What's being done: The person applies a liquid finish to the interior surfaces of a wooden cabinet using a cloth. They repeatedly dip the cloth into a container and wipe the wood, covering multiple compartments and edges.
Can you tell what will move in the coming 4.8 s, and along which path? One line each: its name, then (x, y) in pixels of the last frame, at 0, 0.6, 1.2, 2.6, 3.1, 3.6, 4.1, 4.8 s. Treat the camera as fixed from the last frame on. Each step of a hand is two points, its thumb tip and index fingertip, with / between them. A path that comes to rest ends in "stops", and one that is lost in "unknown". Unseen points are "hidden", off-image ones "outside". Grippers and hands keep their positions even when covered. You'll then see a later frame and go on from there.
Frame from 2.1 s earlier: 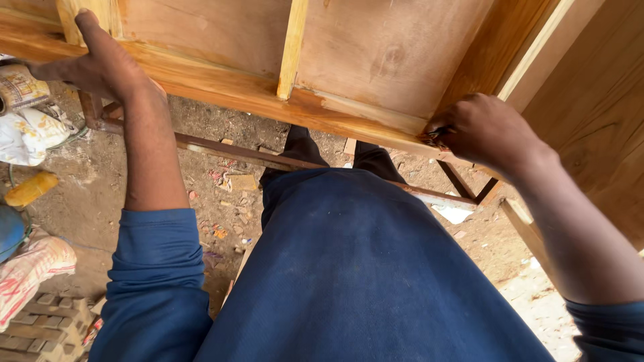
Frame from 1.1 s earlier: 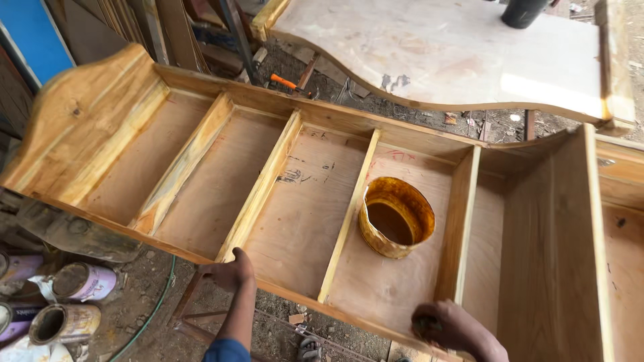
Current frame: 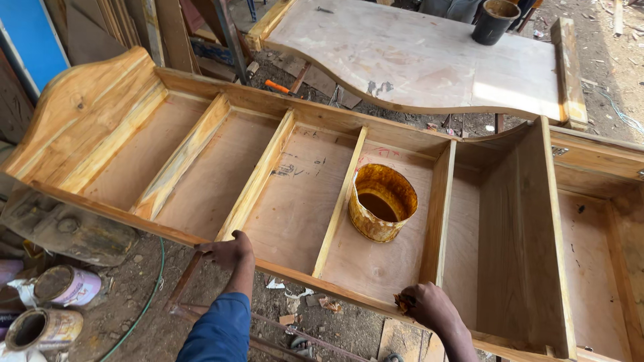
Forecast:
stained orange cloth rag: (406, 302) (403, 301) (416, 294) hidden hidden hidden (403, 284) (436, 218)
left hand: (233, 233)/(189, 249) (233, 235)/(190, 251) (232, 239)/(192, 253) (355, 105)/(365, 95) (359, 108)/(367, 100) (244, 136)/(226, 133) (204, 240)/(189, 253) (225, 243)/(199, 257)
right hand: (403, 305)/(403, 298) (403, 306)/(395, 292) (414, 301)/(417, 283) unknown

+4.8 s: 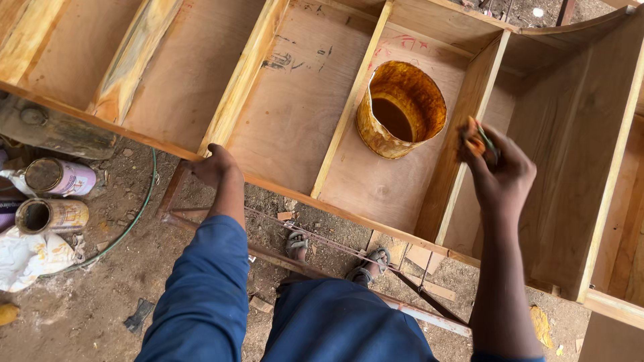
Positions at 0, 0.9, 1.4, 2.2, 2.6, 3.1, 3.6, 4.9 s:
stained orange cloth rag: (476, 142) (386, 113) (381, 121) (433, 97) (475, 155) (372, 218) (385, 232) (425, 240)
left hand: (211, 149)/(183, 163) (207, 159)/(182, 173) (208, 154)/(186, 172) (216, 151)/(196, 172) (211, 158)/(187, 179) (208, 151)/(182, 173) (184, 177)/(177, 188) (191, 165)/(183, 172)
right hand: (466, 144)/(477, 127) (398, 115)/(382, 107) (382, 120)/(382, 107) (433, 105)/(426, 89) (475, 162)/(476, 146) (366, 222)/(357, 217) (387, 232)/(384, 233) (427, 242)/(414, 237)

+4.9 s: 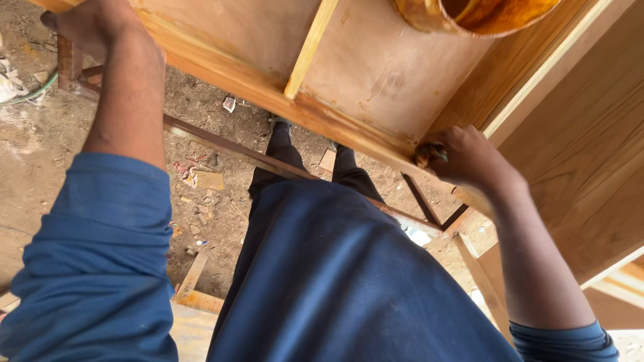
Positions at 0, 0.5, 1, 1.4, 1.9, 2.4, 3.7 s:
stained orange cloth rag: (430, 154) (419, 152) (316, 97) (311, 98) (320, 98) (384, 123) (431, 141)
left hand: outside outside/(41, 10) outside/(42, 5) outside/(46, 7) outside/(57, 4) outside/(69, 3) outside
right hand: (431, 158)/(417, 146) (409, 151)/(398, 141) (325, 104)/(314, 97) (324, 107)/(313, 96) (324, 109)/(311, 91) (384, 132)/(379, 123) (452, 151)/(444, 130)

